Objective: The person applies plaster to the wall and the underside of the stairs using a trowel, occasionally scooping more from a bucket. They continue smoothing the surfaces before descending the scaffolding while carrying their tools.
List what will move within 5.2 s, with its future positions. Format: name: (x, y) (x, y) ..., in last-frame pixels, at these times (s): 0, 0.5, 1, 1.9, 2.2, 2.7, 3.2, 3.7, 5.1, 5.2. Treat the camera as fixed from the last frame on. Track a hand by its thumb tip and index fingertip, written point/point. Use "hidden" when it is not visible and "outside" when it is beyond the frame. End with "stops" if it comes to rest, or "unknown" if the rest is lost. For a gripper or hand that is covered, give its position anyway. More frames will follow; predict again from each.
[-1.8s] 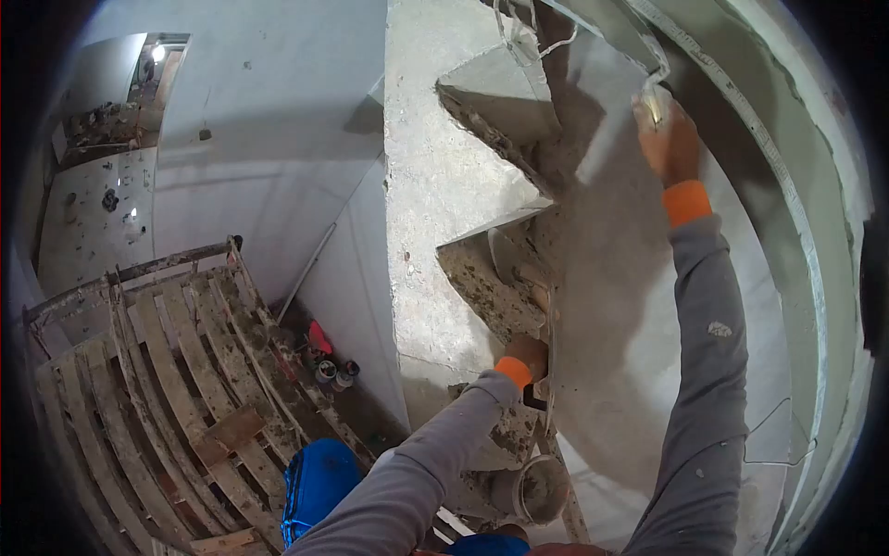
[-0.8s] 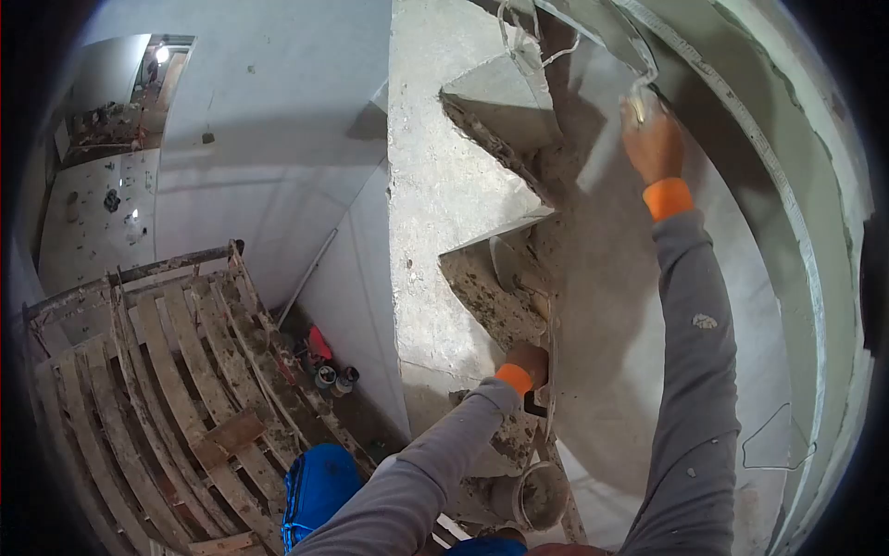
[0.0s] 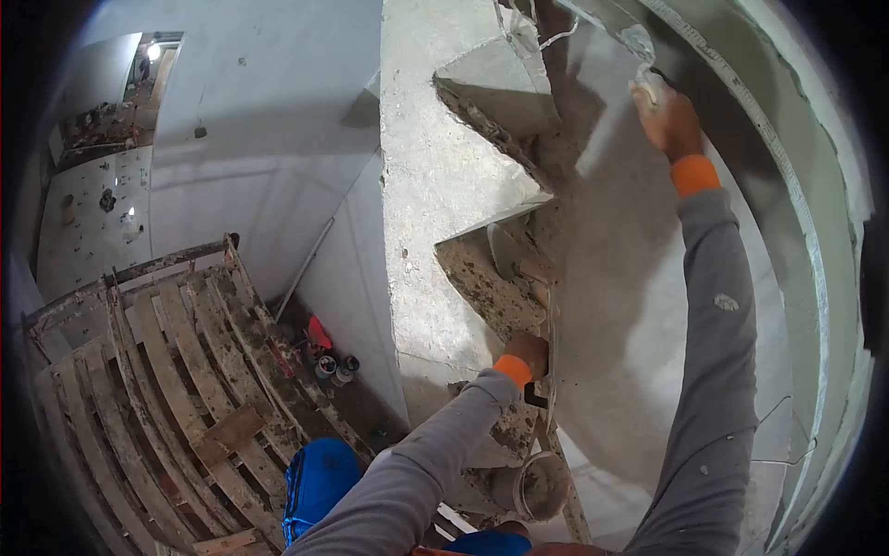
pointed trowel with pale wooden handle: (645, 64) (650, 73) (666, 79) (657, 84) (653, 59) (669, 95) (710, 120) (696, 135) (623, 414) (588, 440)
rectangular steel finishing trowel with black handle: (550, 357) (551, 356) (552, 357) (551, 359) (551, 356) (551, 356) (550, 356) (547, 354) (542, 349) (534, 348)
left hand: (534, 364)/(528, 365) (531, 369)/(530, 366) (531, 368)/(529, 366) (527, 369)/(530, 365) (528, 366)/(528, 365) (527, 371)/(529, 365) (528, 368)/(526, 366) (528, 366)/(525, 362) (543, 360)/(538, 348) (538, 360)/(535, 343)
right hand: (637, 84)/(643, 74) (638, 95)/(649, 91) (657, 101)/(661, 92) (648, 108)/(661, 105) (644, 77)/(657, 78) (657, 114)/(667, 111) (697, 142)/(701, 136) (686, 154)/(691, 153) (603, 445)/(607, 441) (565, 469)/(570, 466)

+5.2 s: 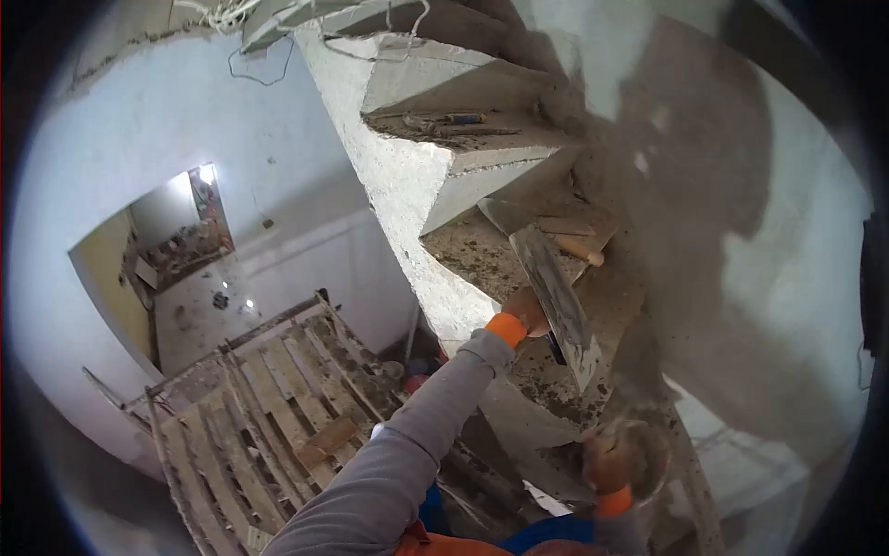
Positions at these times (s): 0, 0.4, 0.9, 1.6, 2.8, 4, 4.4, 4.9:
pointed trowel with pale wooden handle: (625, 396) (564, 450) (628, 454) (653, 459) (644, 496) stops
rectangular steel finishing trowel with black handle: (554, 303) (549, 306) (532, 305) (549, 305) (587, 302) outside (675, 3) (799, 76)
left hand: (558, 314)/(558, 297) (553, 315)/(556, 297) (531, 316)/(540, 295) (553, 320)/(556, 300) (577, 329)/(561, 296) (586, 322)/(556, 299) stops
right hand: (588, 434)/(603, 432) (525, 474)/(534, 475) (594, 471)/(594, 479) (644, 478)/(645, 479) (560, 347)/(578, 325) outside/(563, 3) (648, 19)/(647, 34) (764, 80)/(764, 93)

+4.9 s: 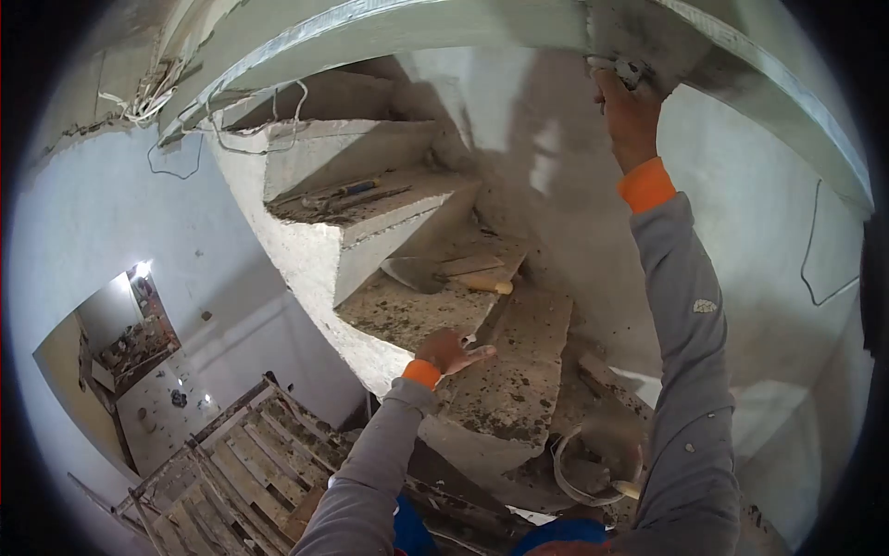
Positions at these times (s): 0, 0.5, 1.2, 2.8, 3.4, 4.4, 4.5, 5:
rectangular steel finishing trowel with black handle: (639, 49) (759, 103) (709, 72) (765, 114) (719, 229) (728, 101) (681, 83) (722, 103)
right hand: (600, 71)/(603, 84) (724, 117)/(722, 118) (676, 99)/(674, 108) (730, 115)/(726, 115) (721, 259)/(720, 256) (721, 128)/(726, 118) (703, 126)/(710, 115) (726, 122)/(734, 116)

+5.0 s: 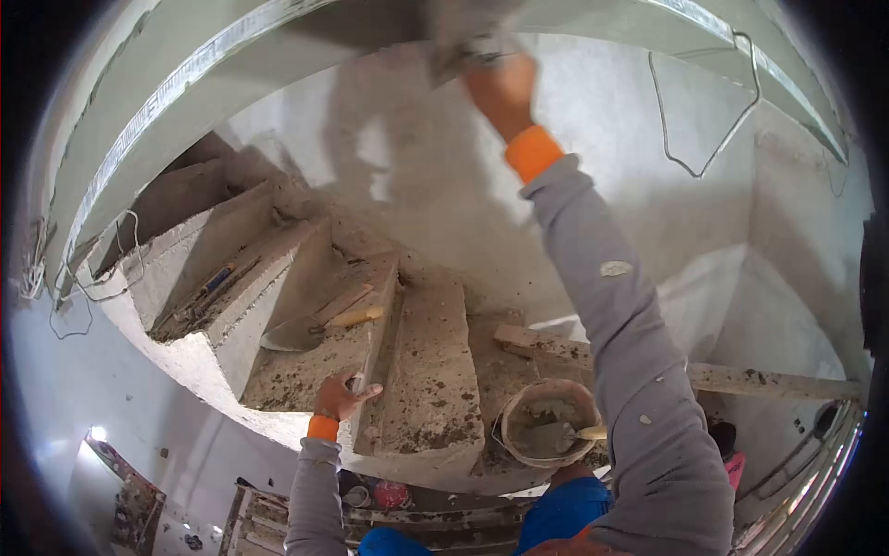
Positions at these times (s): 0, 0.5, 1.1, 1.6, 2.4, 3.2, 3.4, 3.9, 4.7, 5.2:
rectangular steel finishing trowel with black handle: (469, 35) (598, 26) (338, 126) (152, 213) (177, 139) (513, 21) (590, 62) (324, 189) (123, 193) (166, 134)
left hand: (382, 390)/(355, 368) (380, 391)/(353, 371) (374, 393)/(353, 372) (372, 393)/(352, 374) (374, 392)/(356, 374) (380, 392)/(355, 369) (380, 391)/(355, 367) (376, 390)/(355, 371) (362, 389)/(356, 377) (364, 394)/(353, 375)
right hand: (482, 51)/(489, 40) (558, 40)/(566, 39) (294, 163)/(304, 154) (152, 253)/(171, 242) (166, 161)/(177, 166) (497, 33)/(492, 43) (579, 58)/(573, 66) (325, 214)/(329, 221) (113, 216)/(124, 216) (163, 164)/(168, 165)

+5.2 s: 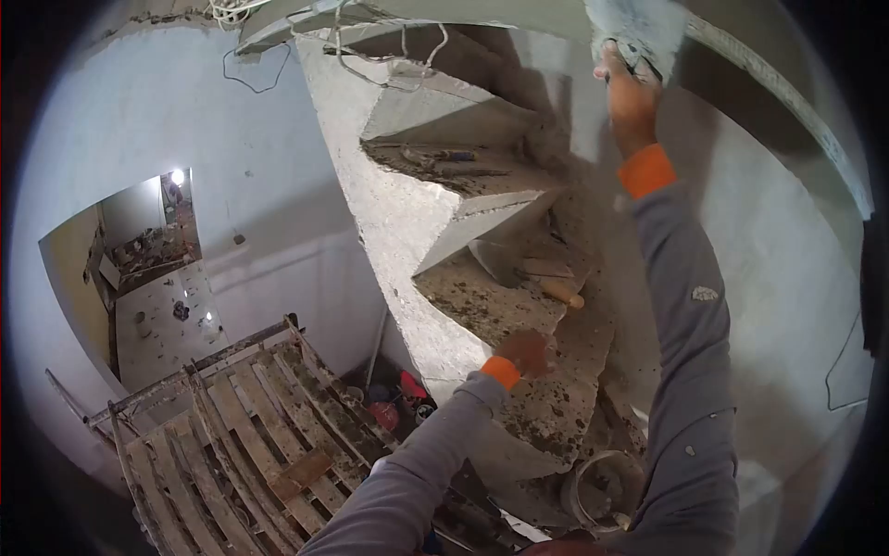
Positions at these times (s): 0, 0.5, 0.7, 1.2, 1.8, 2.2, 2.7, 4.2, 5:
rectangular steel finishing trowel with black handle: (635, 33) (814, 153) (842, 215) (840, 320) (673, 62) (835, 210) (842, 204) (700, 445) (571, 507)
right hand: (609, 47)/(604, 51) (781, 161)/(773, 161) (831, 222)/(822, 219) (830, 321)/(824, 315) (671, 92)/(674, 96) (806, 201)/(793, 201) (819, 208)/(807, 209) (702, 439)/(699, 442) (568, 495)/(573, 489)

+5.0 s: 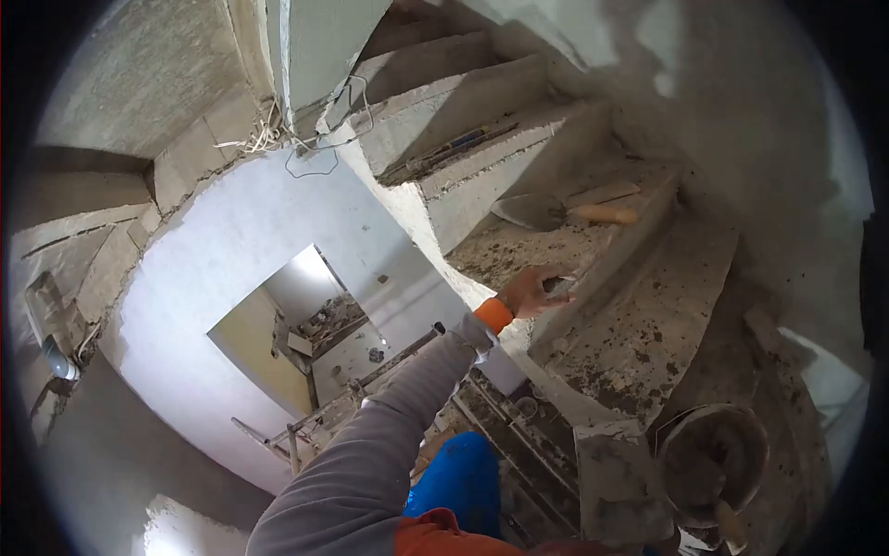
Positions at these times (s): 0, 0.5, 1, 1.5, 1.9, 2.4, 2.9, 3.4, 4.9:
rectangular steel finishing trowel with black handle: (621, 486) (663, 416) hidden hidden hidden hidden hidden hidden hidden
right hand: (616, 469)/(631, 461) (615, 430)/(641, 415) unknown

